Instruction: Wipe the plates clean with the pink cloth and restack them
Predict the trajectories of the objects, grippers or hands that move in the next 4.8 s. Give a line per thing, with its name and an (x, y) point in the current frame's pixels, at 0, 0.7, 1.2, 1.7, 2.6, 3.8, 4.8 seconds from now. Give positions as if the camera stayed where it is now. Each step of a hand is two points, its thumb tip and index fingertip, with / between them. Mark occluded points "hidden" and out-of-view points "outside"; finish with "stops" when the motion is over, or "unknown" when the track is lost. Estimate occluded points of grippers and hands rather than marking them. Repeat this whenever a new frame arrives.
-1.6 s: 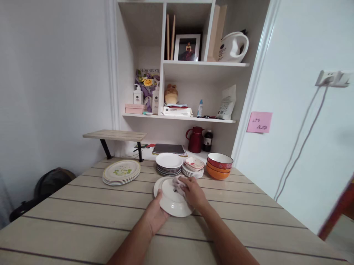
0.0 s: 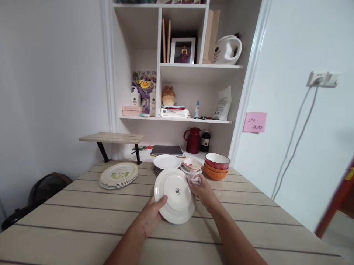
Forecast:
cream plate with green floral pattern: (174, 196) (182, 201) (180, 198) (180, 196) (173, 198) (177, 202) (175, 198)
pale pink cloth: (194, 180) (208, 175) (197, 182) (186, 191) (174, 199) (181, 182) (188, 197)
left hand: (169, 196)/(171, 189) (171, 217)/(185, 207) (166, 206)/(160, 179) (173, 205)/(172, 189) (163, 205)/(164, 188) (168, 201)/(167, 185) (166, 199)/(164, 186)
right hand: (189, 185)/(191, 180) (204, 177)/(211, 168) unknown

